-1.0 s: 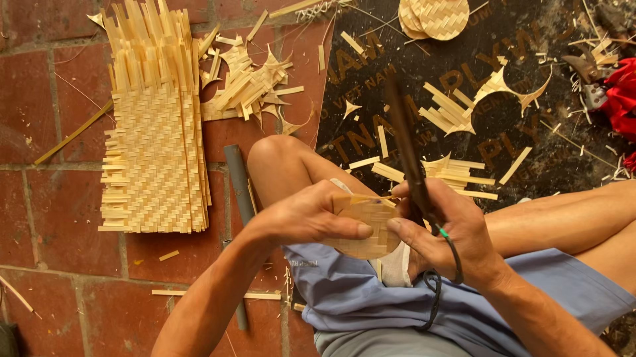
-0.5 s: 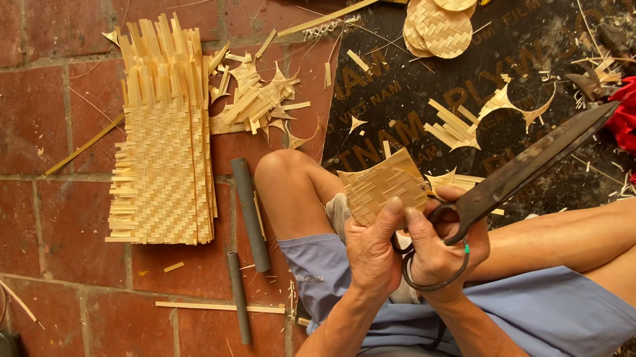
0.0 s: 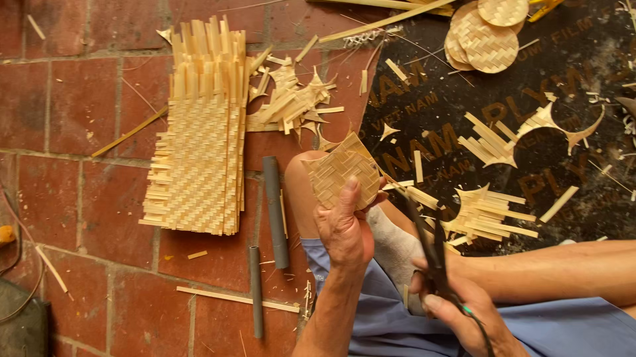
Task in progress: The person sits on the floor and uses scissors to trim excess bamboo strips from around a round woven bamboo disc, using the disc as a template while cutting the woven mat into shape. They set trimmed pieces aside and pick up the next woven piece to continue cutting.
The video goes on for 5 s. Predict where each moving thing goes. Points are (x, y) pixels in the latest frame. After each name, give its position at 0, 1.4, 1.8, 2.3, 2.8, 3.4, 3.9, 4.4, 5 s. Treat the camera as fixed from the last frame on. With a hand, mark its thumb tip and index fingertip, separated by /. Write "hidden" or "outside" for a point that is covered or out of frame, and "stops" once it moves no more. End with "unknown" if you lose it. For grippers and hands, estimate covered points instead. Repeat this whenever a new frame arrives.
large black scissors: (435, 260) (447, 253) (448, 249) (453, 248) (459, 256) (462, 267) (470, 273) (467, 274) (455, 242)
coarse woven bamboo piece: (343, 174) (395, 223) (397, 229) (405, 241) (407, 250) (408, 264) (412, 277) (412, 286) (405, 239)
left hand: (352, 186)/(352, 169) (404, 236)/(408, 221) (406, 242)/(413, 224) (411, 256)/(422, 240) (411, 264)/(424, 249) (410, 278)/(423, 265) (413, 290)/(427, 275) (412, 300)/(417, 291) (406, 234)/(414, 221)
right hand: (432, 300)/(416, 262) (435, 293)/(424, 260) (446, 293)/(432, 262) (455, 291)/(440, 250) (461, 294)/(450, 277) (474, 306)/(456, 280) (487, 307)/(464, 281) (494, 304)/(444, 259) (462, 288)/(454, 269)

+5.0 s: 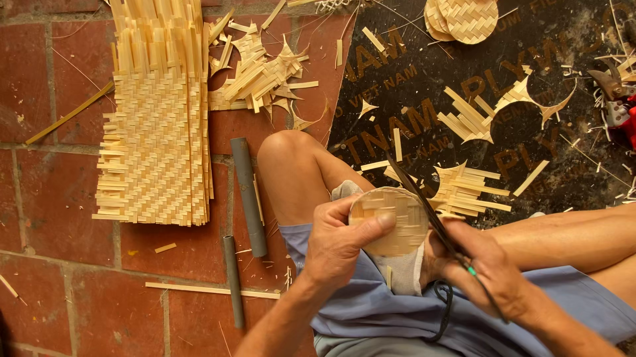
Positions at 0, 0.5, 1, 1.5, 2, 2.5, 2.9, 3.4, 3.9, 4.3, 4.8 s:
large black scissors: (435, 220) (438, 233) (440, 241) (437, 256) (437, 269) (442, 250) (468, 192) (571, 220) (559, 204) (565, 198) (556, 201)
coarse woven bamboo piece: (390, 222) (393, 238) (390, 250) (386, 272) (387, 289) (377, 277) (405, 216) (491, 222) (486, 204) (494, 196) (483, 199)
round woven bamboo template disc: hidden hidden hidden hidden hidden hidden (385, 236) (466, 13) stops
bamboo offcut with curved cutouts: (500, 103) (500, 103) (500, 103) (500, 103) (500, 103) (500, 103) (500, 103) (500, 103) (439, 111) (273, 84) hidden
fringed woven bamboo offcut: (463, 190) (463, 190) (463, 190) (463, 190) (463, 190) (463, 190) (463, 190) (463, 190) (412, 162) (276, 111) hidden
left hand: (390, 217)/(397, 203) (393, 236)/(399, 223) (395, 247)/(399, 238) (383, 273)/(386, 256) (387, 292)/(390, 275) (381, 282)/(371, 273) (378, 205)/(393, 216) (459, 95)/(451, 44) (373, 186)/(421, 155) (245, 97)/(260, 53) (290, 111)/(289, 64)
right hand: (442, 265)/(434, 247) (439, 281)/(422, 248) (455, 279)/(432, 244) (456, 282)/(427, 231) (465, 291)/(425, 237) (471, 268)/(437, 227) (434, 223)/(443, 194) (522, 231)/(533, 209) (515, 213)/(526, 192) (521, 205)/(532, 189) (510, 211)/(526, 193)

